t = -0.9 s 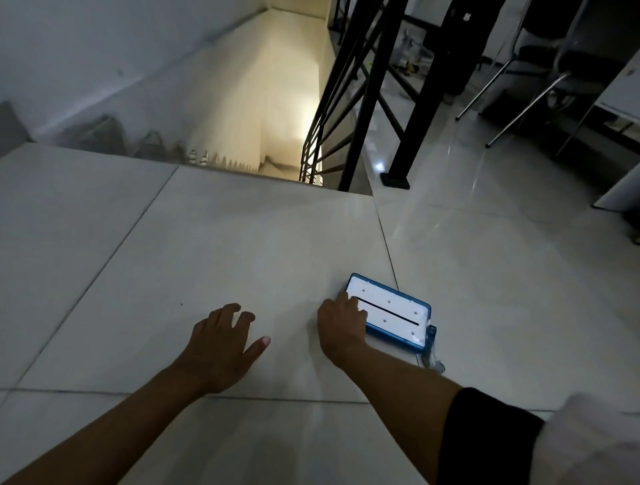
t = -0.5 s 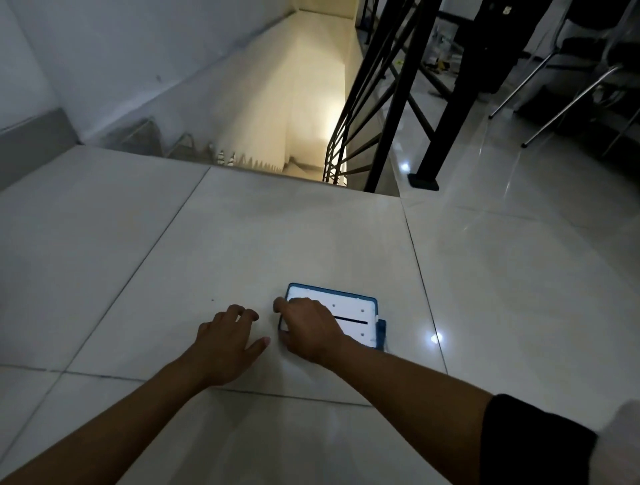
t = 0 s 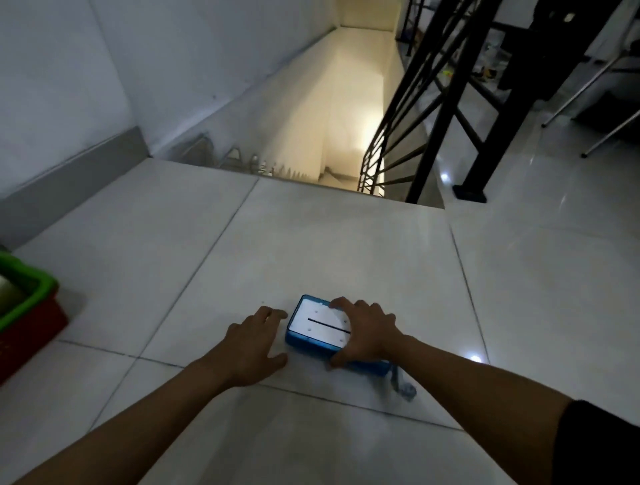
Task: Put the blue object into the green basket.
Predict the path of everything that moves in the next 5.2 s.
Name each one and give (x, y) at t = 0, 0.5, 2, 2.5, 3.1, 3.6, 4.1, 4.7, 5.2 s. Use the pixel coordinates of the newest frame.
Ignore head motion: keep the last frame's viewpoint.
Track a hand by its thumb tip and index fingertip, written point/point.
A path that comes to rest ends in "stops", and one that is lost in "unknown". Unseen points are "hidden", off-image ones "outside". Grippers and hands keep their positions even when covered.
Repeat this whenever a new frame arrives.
blue and white rectangular device: (338, 333) (82, 346) outside stops
green plastic basket: (20, 305) (20, 305) (20, 305) outside outside outside stops
left hand: (295, 352)/(291, 307) (80, 366)/(41, 331) outside outside outside outside unknown
right hand: (327, 365)/(330, 307) (147, 346)/(145, 317) outside outside outside outside outside outside outside

